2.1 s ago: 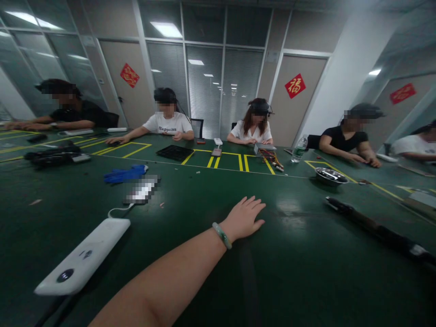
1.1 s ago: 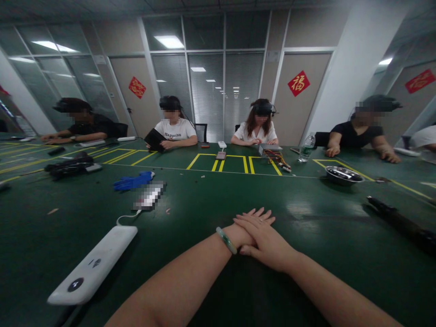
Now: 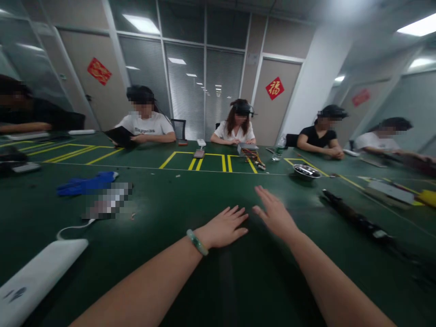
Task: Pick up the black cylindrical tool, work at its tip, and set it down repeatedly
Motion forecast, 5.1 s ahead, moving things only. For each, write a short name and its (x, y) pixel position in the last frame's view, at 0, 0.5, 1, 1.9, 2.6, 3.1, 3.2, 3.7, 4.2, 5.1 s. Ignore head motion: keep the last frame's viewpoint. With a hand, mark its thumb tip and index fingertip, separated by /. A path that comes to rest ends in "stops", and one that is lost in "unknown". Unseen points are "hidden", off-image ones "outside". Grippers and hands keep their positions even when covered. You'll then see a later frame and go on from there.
black corded electric screwdriver: (355, 218) (364, 223) (328, 208) (216, 209) (227, 220) (236, 220) (235, 221) (233, 219) stops
right hand: (257, 208)/(258, 189) (365, 227)/(393, 237) (338, 218)/(352, 218) (271, 232)/(271, 230) (259, 220)/(258, 219) (254, 223)/(253, 224) (253, 222)/(252, 222) stops

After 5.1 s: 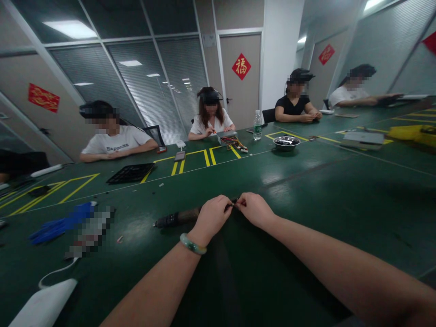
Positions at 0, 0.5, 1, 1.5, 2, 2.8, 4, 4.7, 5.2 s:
black corded electric screwdriver: (194, 214) (194, 215) (194, 214) (194, 214) (193, 215) (192, 213) (308, 178) (323, 176) (323, 176)
left hand: (231, 208)/(232, 207) (231, 208)/(234, 205) (231, 208)/(233, 206) (230, 208)/(233, 207) (230, 207)/(231, 207) (229, 207)/(231, 207) (228, 210)/(233, 196) (231, 213)/(228, 197) (233, 227)/(240, 206)
right hand: (238, 204)/(238, 206) (238, 205)/(238, 206) (239, 204)/(238, 205) (238, 202)/(237, 203) (237, 206)/(236, 205) (237, 204)/(236, 204) (347, 186)/(349, 190) (274, 194)/(277, 176) (220, 245)/(205, 215)

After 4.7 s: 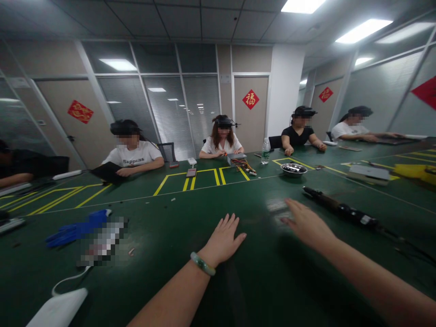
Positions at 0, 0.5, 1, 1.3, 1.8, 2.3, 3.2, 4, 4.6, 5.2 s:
black corded electric screwdriver: (337, 207) (337, 207) (337, 207) (337, 207) (337, 207) (337, 207) (331, 203) (227, 230) (206, 233) (206, 234)
left hand: (245, 235)/(240, 219) (246, 251)/(253, 230) (244, 251)/(252, 233) (244, 250)/(251, 234) (244, 249)/(252, 232) (245, 253)/(254, 231) unknown
right hand: (287, 220)/(288, 202) (235, 268)/(221, 234) (235, 264)/(222, 233) (235, 263)/(221, 233) (234, 263)/(221, 233) (236, 267)/(221, 235) (336, 207)/(352, 208) (266, 239)/(263, 220) (266, 231)/(263, 232) (258, 223)/(257, 225)

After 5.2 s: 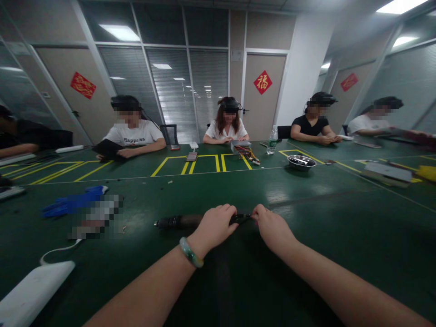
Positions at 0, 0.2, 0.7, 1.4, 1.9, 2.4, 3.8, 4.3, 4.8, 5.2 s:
black corded electric screwdriver: (198, 221) (198, 220) (197, 221) (197, 221) (197, 220) (196, 223) hidden (357, 208) stops
left hand: (238, 225)/(236, 218) (237, 223)/(236, 218) (237, 223)/(238, 220) (238, 222)/(236, 217) (238, 222)/(236, 220) (238, 222)/(237, 220) (239, 227)/(238, 209) (238, 227)/(238, 209) (240, 249)/(249, 220) (240, 250)/(250, 218)
right hand: (255, 215)/(254, 217) (250, 208)/(248, 209) (258, 226)/(258, 227) (248, 218)/(245, 217) (246, 219)/(244, 218) (244, 218)/(240, 217) unknown

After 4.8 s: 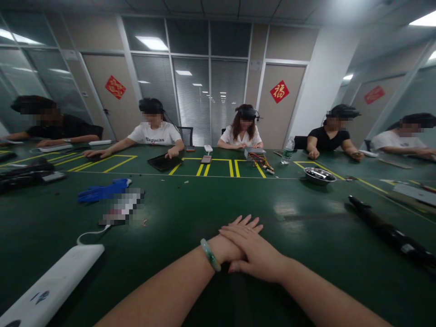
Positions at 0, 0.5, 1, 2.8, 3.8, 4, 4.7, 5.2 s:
black corded electric screwdriver: (388, 232) (388, 232) (388, 232) (296, 210) (220, 227) (218, 227) (216, 230) (215, 230)
left hand: (255, 257)/(265, 229) (254, 258)/(266, 227) (251, 259)/(264, 228) (270, 247)/(270, 212) (255, 235)/(256, 221) (250, 237)/(252, 226) (257, 237)/(255, 232) (256, 236)/(254, 233)

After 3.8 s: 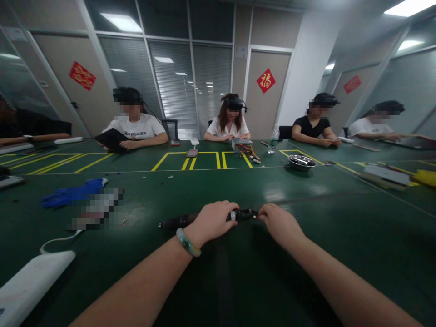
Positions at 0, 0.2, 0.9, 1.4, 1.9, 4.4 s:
black corded electric screwdriver: (200, 219) (195, 219) (197, 222) (195, 223) (197, 221) (341, 202)
left hand: (237, 223)/(238, 210) (232, 226)/(234, 215) (240, 225)/(237, 221) (238, 224)/(236, 221) (238, 224)/(236, 223) (241, 228)/(240, 209)
right hand: (262, 215)/(260, 217) (265, 207)/(263, 209) (257, 216)/(257, 217) (250, 222)/(249, 222) (248, 221)/(246, 222) (296, 209)/(297, 198)

